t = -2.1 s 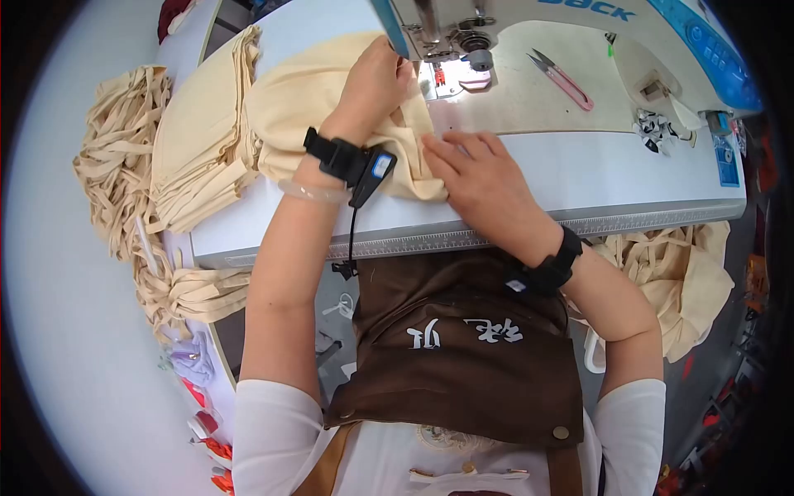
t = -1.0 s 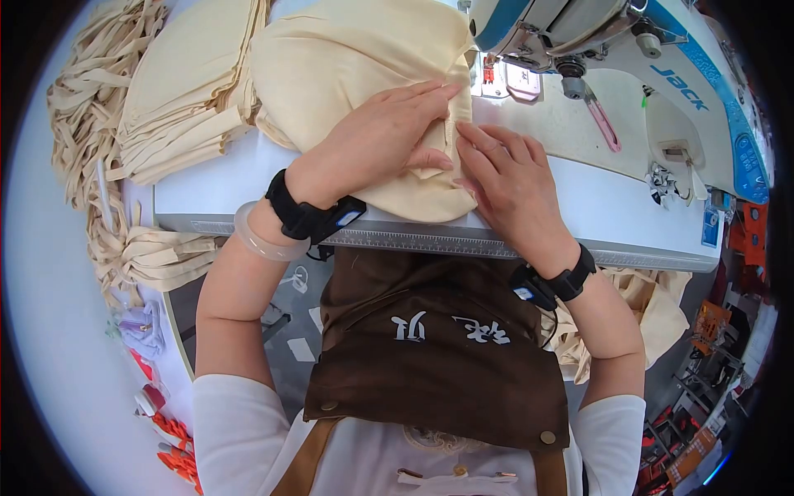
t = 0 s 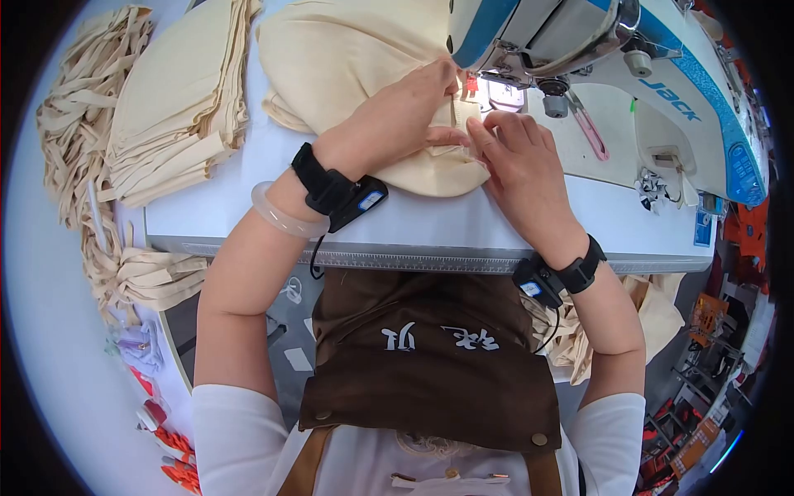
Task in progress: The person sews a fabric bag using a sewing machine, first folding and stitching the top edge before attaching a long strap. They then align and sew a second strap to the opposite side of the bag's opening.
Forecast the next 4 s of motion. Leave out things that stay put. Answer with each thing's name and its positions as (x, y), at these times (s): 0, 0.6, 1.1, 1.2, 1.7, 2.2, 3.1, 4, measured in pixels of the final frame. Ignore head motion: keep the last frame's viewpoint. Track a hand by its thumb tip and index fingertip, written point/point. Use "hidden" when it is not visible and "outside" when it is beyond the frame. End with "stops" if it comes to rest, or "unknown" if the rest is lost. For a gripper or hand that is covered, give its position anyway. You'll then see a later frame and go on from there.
left hand: (465, 140)/(454, 84) (473, 134)/(455, 53) (477, 133)/(453, 56) (477, 132)/(453, 55) (440, 141)/(452, 123) (452, 171)/(469, 140) (442, 167)/(476, 138) (257, 270)/(248, 266)
right hand: (481, 162)/(475, 124) (490, 155)/(481, 119) (492, 152)/(482, 117) (493, 152)/(483, 117) (495, 153)/(485, 122) (488, 174)/(478, 149) (485, 174)/(484, 157) (489, 152)/(472, 126)

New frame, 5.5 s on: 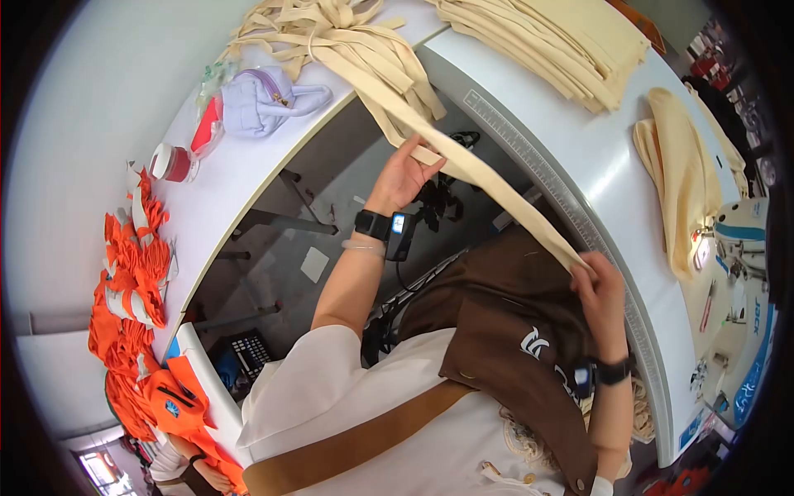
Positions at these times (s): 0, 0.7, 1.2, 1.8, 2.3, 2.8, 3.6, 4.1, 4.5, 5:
long cream fabric strap: (478, 171) (580, 294) (602, 324) (606, 328) (671, 355) (661, 332) (638, 381) stops
left hand: (409, 134)/(427, 134) (495, 227)/(496, 227) (643, 318)/(646, 301) (662, 308)/(661, 304) (673, 281)/(692, 259) (665, 278)/(687, 265) (667, 277)/(685, 262) unknown
right hand: (580, 269)/(577, 276) outside/(665, 487) (642, 330)/(650, 322) (656, 328)/(648, 324) (712, 286)/(707, 292) (693, 256)/(696, 265) (698, 250)/(693, 264) (697, 249)/(694, 262) (696, 250)/(693, 258) (688, 254)/(690, 255)

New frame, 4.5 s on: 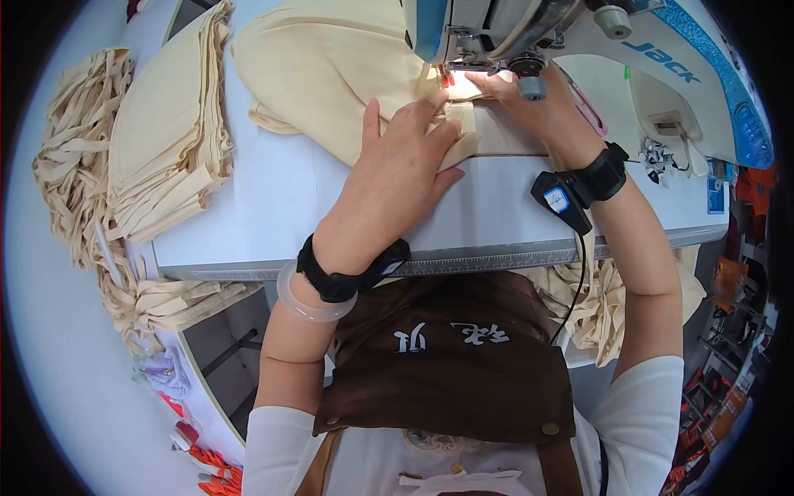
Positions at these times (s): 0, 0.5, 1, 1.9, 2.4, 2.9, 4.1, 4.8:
cream fabric bag: (337, 74) (337, 66) (335, 60) (335, 55) (335, 56) (323, 123) (333, 181) (337, 173)
long cream fabric strap: (586, 250) (585, 249) (589, 246) (589, 254) (582, 224) stops
left hand: (451, 170)/(455, 124) (449, 162)/(453, 119) (447, 149)/(448, 105) (426, 121)/(435, 96) (368, 155)/(373, 151) (415, 224)/(445, 207) (445, 260)/(477, 239) (436, 252)/(472, 211)
right hand: (471, 81)/(492, 78) (478, 87)/(489, 77) (484, 75)/(493, 63) (488, 78)/(501, 60) (481, 177)/(474, 126) (485, 245)/(478, 246) (496, 237)/(470, 198) (493, 238)/(479, 217)

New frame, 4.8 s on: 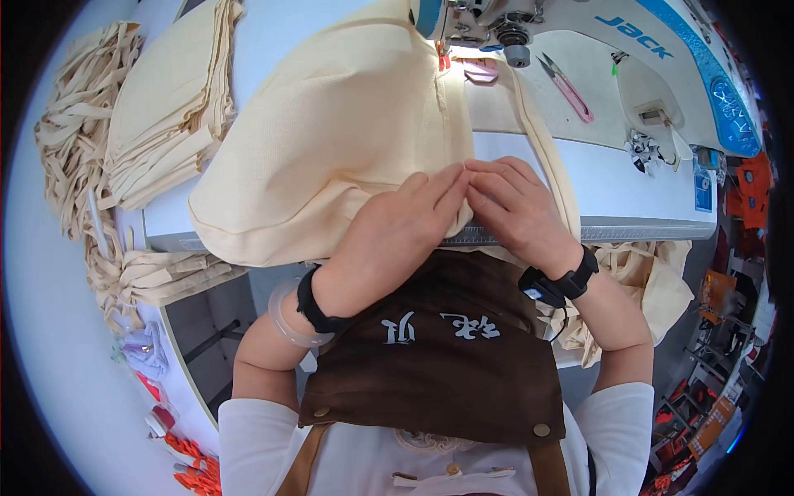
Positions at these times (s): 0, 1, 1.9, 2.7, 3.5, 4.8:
cream fabric bag: (335, 139) (328, 102) (320, 74) (330, 94) (345, 126) (348, 112)
left hand: (426, 218)/(462, 177) (427, 177)/(446, 156) (432, 118)/(449, 101) (405, 163)/(403, 101) (417, 215)/(447, 178) (414, 185)/(366, 166)
right hand: (482, 209)/(468, 185) (479, 178)/(469, 160) (470, 119)/(461, 98) (433, 164)/(428, 117) (491, 194)/(485, 157) (483, 198)/(468, 173)

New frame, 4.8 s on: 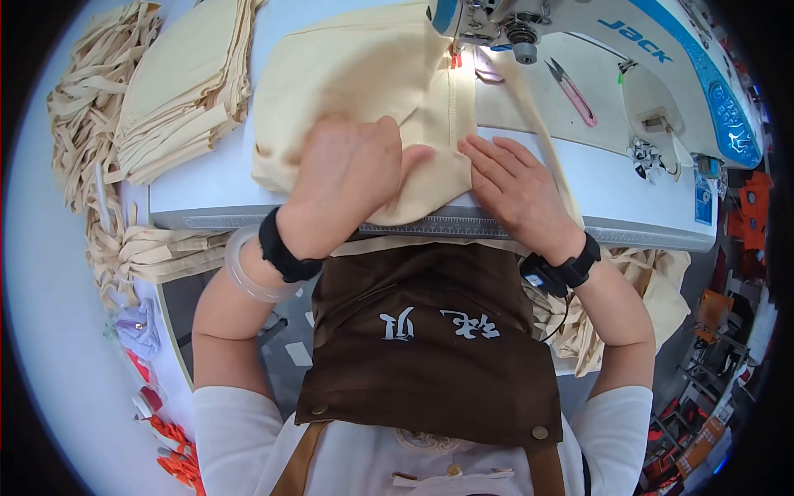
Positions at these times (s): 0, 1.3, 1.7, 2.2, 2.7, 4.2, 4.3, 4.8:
cream fabric bag: (362, 99) (362, 90) (356, 62) (349, 53) (346, 70) (362, 101) stops
left hand: (421, 173)/(375, 151) (440, 195)/(459, 135) (447, 155)/(459, 105) (426, 93)/(418, 79) (442, 164)/(454, 154) (446, 182)/(465, 160) (444, 180)/(462, 160) (457, 175)/(471, 154)
right hand: (487, 190)/(473, 165) (488, 184)/(478, 164) (483, 143)/(479, 128) (483, 115)/(474, 97) (472, 143)/(456, 113) (494, 167)/(500, 124) (490, 173)/(489, 127) (489, 171)/(475, 129)

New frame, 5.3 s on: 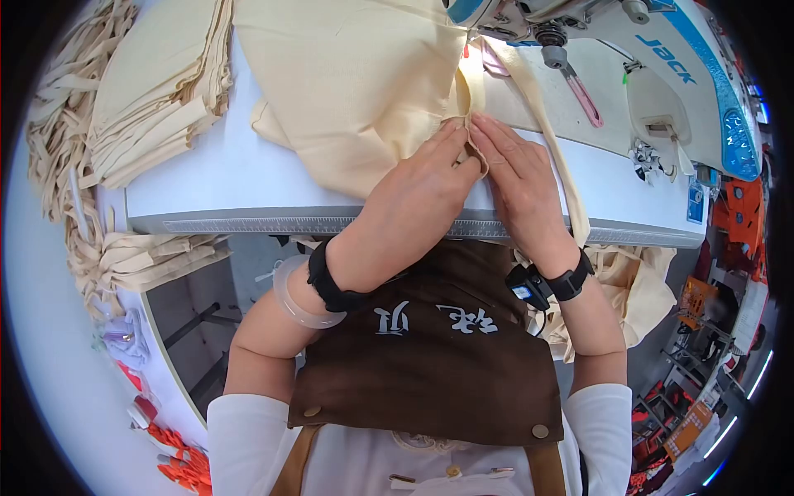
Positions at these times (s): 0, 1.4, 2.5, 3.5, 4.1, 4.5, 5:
cream fabric bag: (354, 87) (358, 83) (358, 81) (356, 73) (357, 59) (354, 47) (353, 53)
left hand: (452, 184)/(476, 156) (456, 173)/(462, 152) (438, 178)/(462, 147) (444, 178)/(468, 115) (445, 163)/(466, 101) (446, 140)/(467, 84) (433, 139)/(455, 91)
right hand: (493, 171)/(475, 129) (497, 170)/(483, 129) (492, 170)/(474, 133) (489, 177)/(471, 143) (488, 166)/(472, 129) (487, 149)/(474, 116) (490, 134)/(477, 112)

